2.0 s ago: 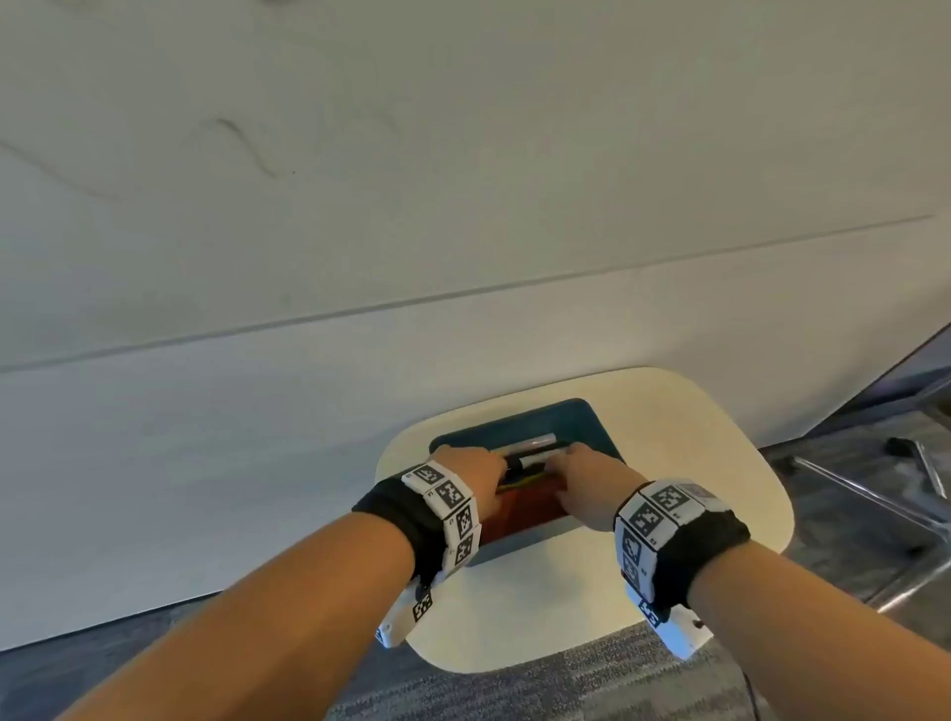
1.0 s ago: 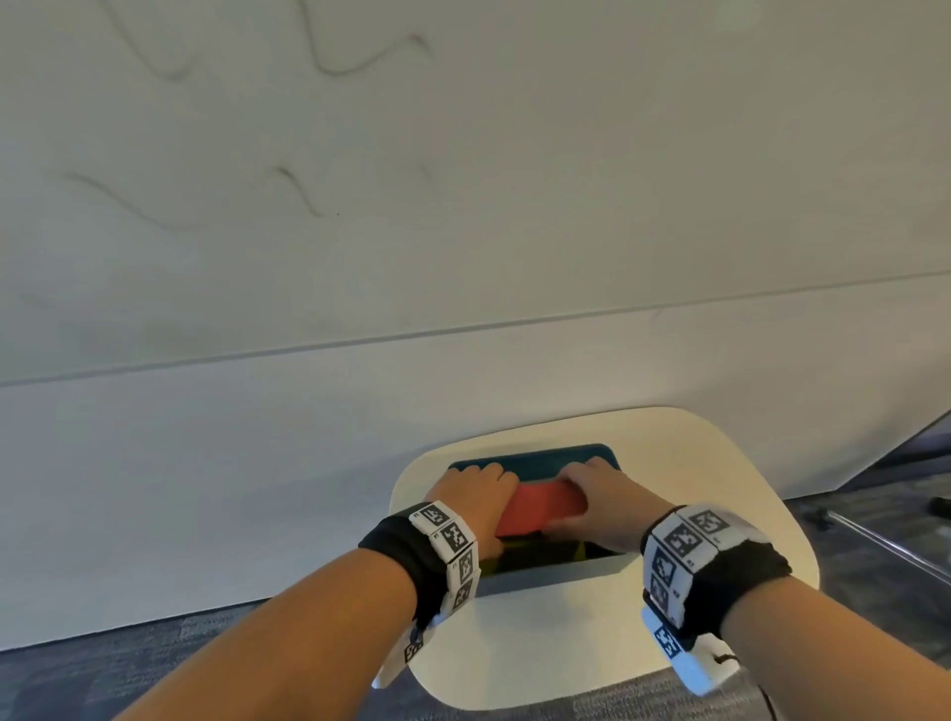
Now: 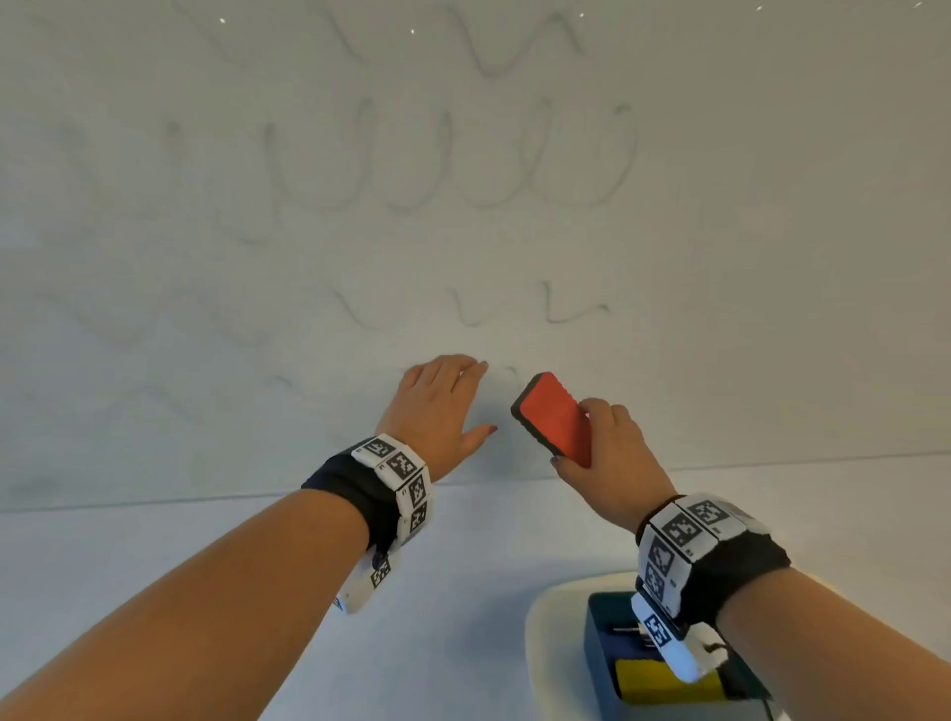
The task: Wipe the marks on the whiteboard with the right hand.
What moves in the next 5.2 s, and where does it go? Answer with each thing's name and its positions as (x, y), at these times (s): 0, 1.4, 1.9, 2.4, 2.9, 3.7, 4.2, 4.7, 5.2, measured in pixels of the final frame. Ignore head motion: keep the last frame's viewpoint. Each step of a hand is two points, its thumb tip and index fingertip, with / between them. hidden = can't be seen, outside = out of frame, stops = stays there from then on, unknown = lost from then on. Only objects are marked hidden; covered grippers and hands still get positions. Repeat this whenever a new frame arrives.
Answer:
red board eraser: (559, 421) (575, 242) (620, 129) (522, 356) (576, 271) (578, 281) (528, 410) (469, 322) (508, 295)
left hand: (491, 425)/(478, 364) (434, 205)/(403, 121) (441, 196)/(411, 112) (439, 199)/(400, 112) (441, 200)/(403, 115) (442, 201)/(403, 116) (442, 201)/(402, 116) (442, 203)/(402, 119) (437, 208)/(401, 121)
right hand: (554, 455)/(575, 409) (574, 277)/(587, 202) (611, 172)/(628, 99) (544, 381)/(507, 346) (580, 301)/(572, 257) (598, 309)/(573, 267) (560, 421)/(513, 406) (502, 344)/(455, 313) (533, 329)/(500, 284)

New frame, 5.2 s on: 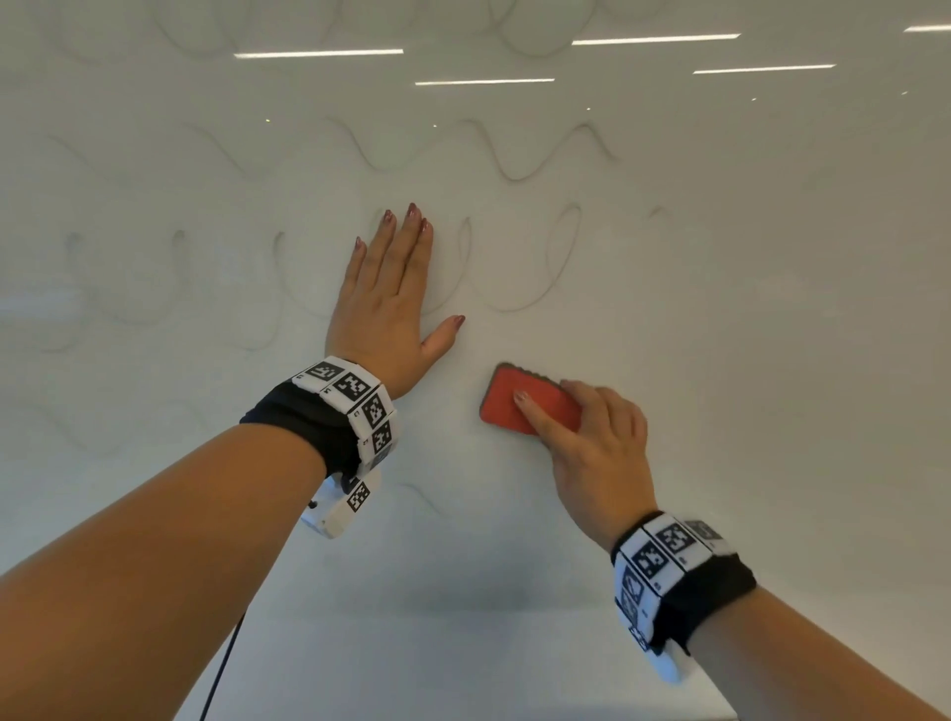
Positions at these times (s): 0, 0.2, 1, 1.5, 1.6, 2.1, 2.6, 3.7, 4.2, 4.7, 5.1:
red board eraser: (533, 404) (460, 423) (412, 486) (579, 320) (585, 262) (605, 274) (492, 259) (499, 306) (401, 304) (436, 232) (366, 438)
left hand: (456, 313)/(419, 227) (451, 315)/(420, 228) (433, 312)/(418, 231) (435, 314)/(418, 233) (434, 314)/(417, 233) (436, 316)/(417, 233) (382, 323)/(329, 220) (361, 347)/(304, 251) (362, 348)/(305, 254) (253, 350)/(198, 255) (238, 368)/(190, 276)
right hand: (563, 442)/(525, 393) (496, 452)/(446, 414) (449, 508)/(395, 482) (591, 358)/(579, 299) (589, 308)/(589, 243) (616, 316)/(610, 255) (521, 308)/(486, 241) (527, 346)/(495, 296) (449, 342)/(396, 295) (451, 289)/(429, 218) (412, 468)/(352, 430)

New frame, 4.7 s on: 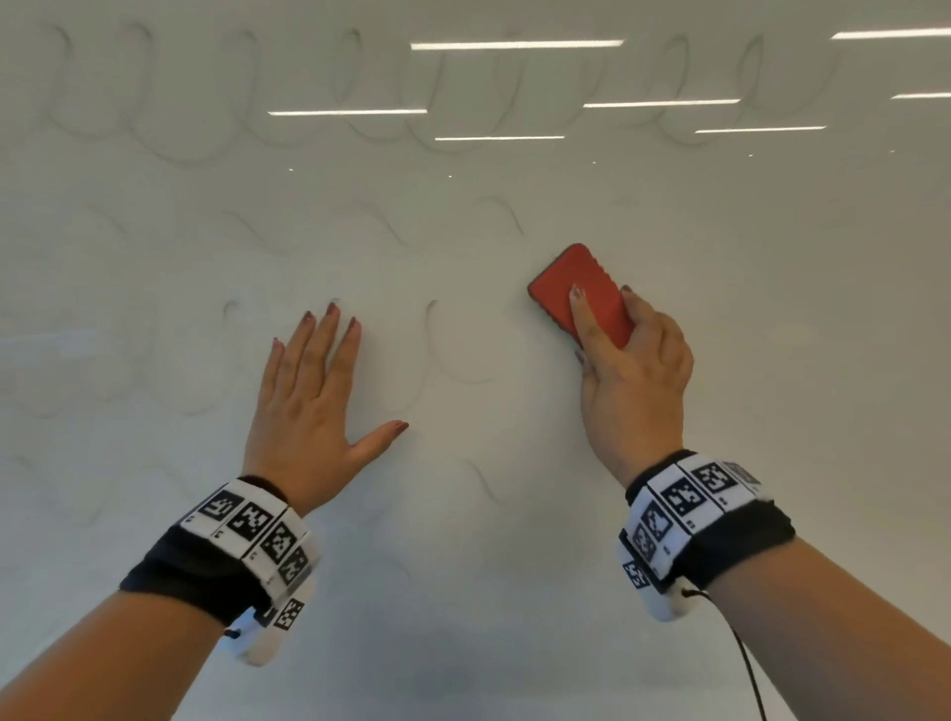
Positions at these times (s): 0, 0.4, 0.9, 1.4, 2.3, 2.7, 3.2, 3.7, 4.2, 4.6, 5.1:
red board eraser: (584, 302) (492, 503) (457, 334) (538, 415) (443, 504) (439, 489) (426, 412) (500, 240) (503, 210) (381, 394) (415, 411)
left hand: (402, 416)/(350, 322) (379, 433)/(335, 340) (377, 433)/(335, 340) (378, 432)/(333, 341) (378, 434)/(333, 343) (377, 434)/(333, 344) (351, 417)/(308, 325) (325, 404)/(275, 308) (326, 405)/(274, 308) (326, 410)/(276, 310) (312, 397)/(276, 311)
right hand: (591, 355)/(584, 289) (538, 535)/(483, 496) (490, 385)/(454, 326) (563, 459)/(531, 409) (489, 542)/(436, 510) (486, 519)/(433, 489) (470, 449)/(420, 409) (495, 301)/(499, 232) (501, 273)/(503, 213) (435, 432)/(378, 395) (448, 462)/(410, 415)

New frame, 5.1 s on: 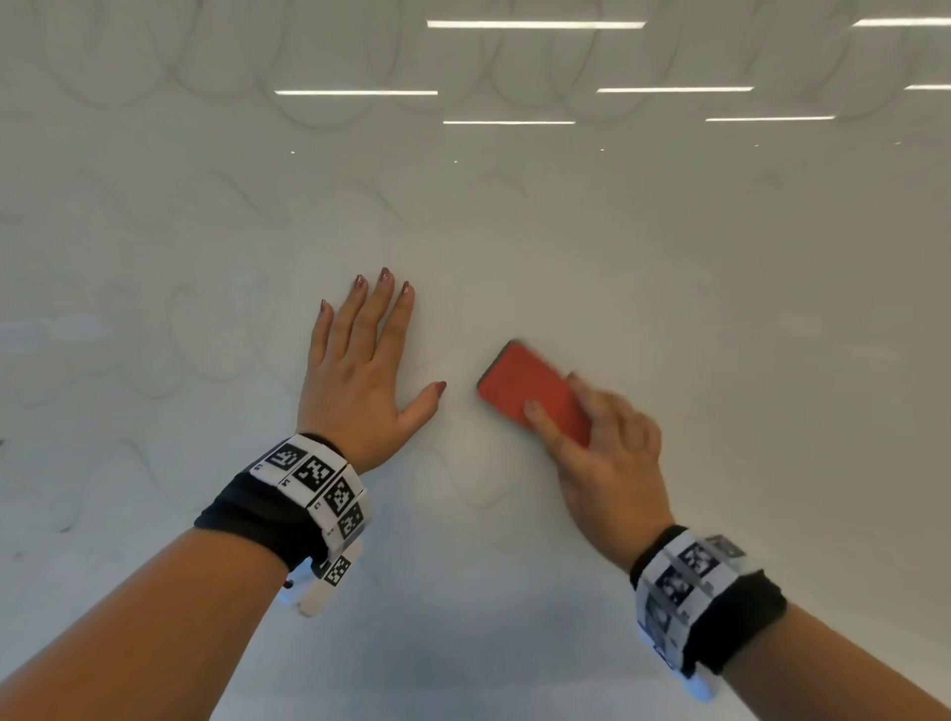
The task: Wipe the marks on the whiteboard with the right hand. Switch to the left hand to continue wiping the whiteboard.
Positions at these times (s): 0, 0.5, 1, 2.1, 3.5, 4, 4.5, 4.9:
red board eraser: (536, 394) (504, 482) (483, 563) (579, 350) (514, 101) (670, 214) (498, 21) (779, 164)
left hand: (436, 379)/(401, 289) (439, 378)/(400, 289) (439, 377)/(401, 288) (479, 385)/(447, 294) (504, 154)/(480, 74) (644, 259)/(644, 186) (509, 76)/outside (747, 216)/(751, 134)
right hand: (568, 447)/(538, 398) (554, 520)/(501, 483) (529, 588)/(478, 560) (614, 395)/(588, 349) (701, 364)/(715, 307) (702, 359)/(716, 302) (705, 366)/(717, 307) (727, 365)/(731, 310)

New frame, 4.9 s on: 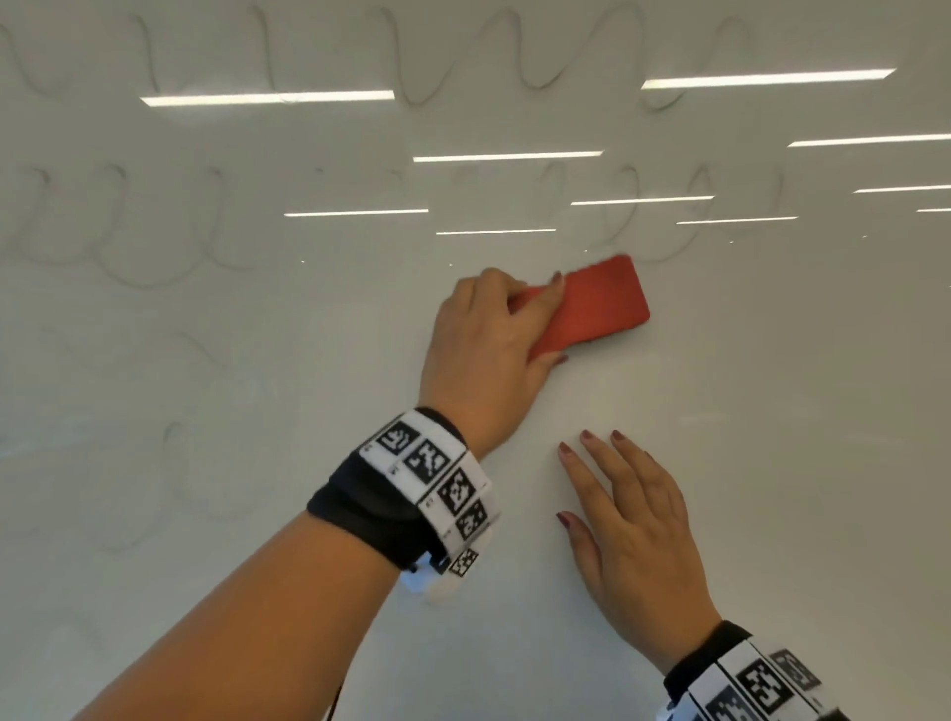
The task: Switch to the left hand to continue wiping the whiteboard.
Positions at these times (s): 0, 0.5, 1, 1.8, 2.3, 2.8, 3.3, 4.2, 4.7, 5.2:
red board eraser: (580, 306) (504, 165) (506, 239) (635, 244) (753, 220) (774, 158) (801, 190) (750, 89) (705, 21) (732, 12)
left hand: (560, 355)/(549, 280) (508, 212)/(468, 146) (500, 287)/(468, 219) (621, 291)/(604, 215) (733, 269)/(721, 192) (758, 213)/(745, 145) (750, 246)/(775, 174) (709, 143)/(732, 72) (676, 85)/(689, 9) (700, 72)/outside
right hand: (569, 508)/(571, 446) (660, 458)/(667, 396) (660, 465)/(662, 400) (723, 442)/(730, 378) (725, 454)/(729, 388) (723, 459)/(727, 391) (723, 461)/(722, 395) (725, 395)/(715, 342) (733, 394)/(716, 346) (745, 330)/(745, 272)

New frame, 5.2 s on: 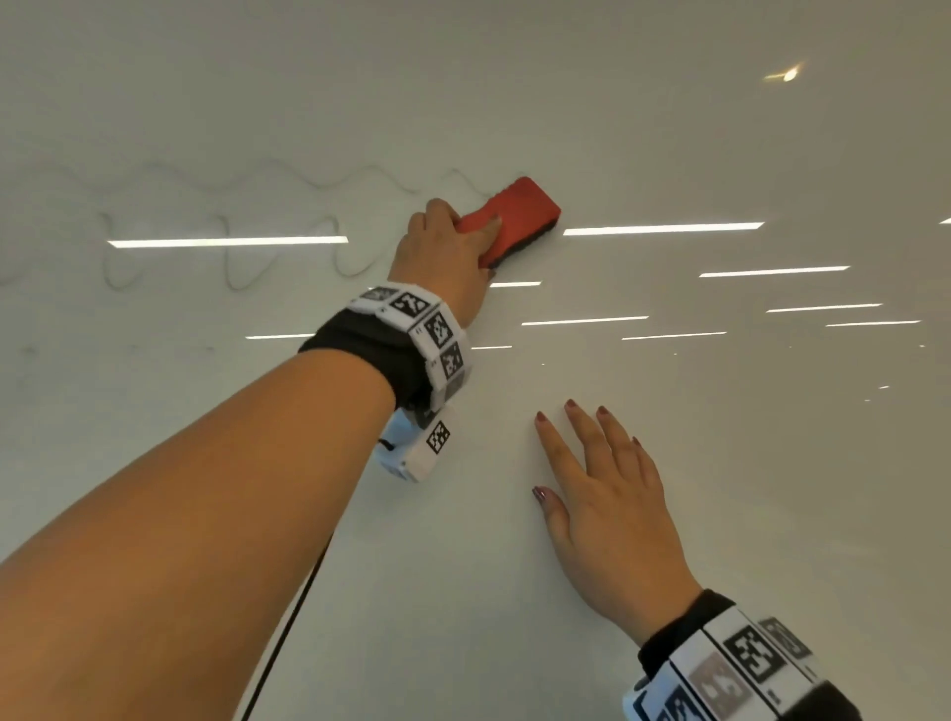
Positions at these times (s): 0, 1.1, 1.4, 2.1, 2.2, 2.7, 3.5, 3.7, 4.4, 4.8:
red board eraser: (507, 223) (428, 175) (450, 222) (430, 169) (451, 186) (380, 171) (332, 177) (424, 239) (292, 217) (231, 208)
left hand: (490, 264)/(493, 211) (427, 223)/(421, 175) (436, 265)/(434, 213) (423, 219)/(424, 163) (438, 233)/(444, 177) (372, 218)/(370, 165) (334, 228)/(327, 176) (408, 284)/(414, 229) (280, 264)/(285, 208) (225, 254)/(221, 196)
right hand: (547, 491)/(552, 430) (551, 492)/(558, 429) (545, 485)/(554, 425) (504, 493)/(507, 431) (493, 483)/(496, 421) (484, 477)/(491, 417) (485, 482)/(491, 422) (446, 496)/(450, 432) (351, 512)/(370, 446) (349, 512)/(371, 449)

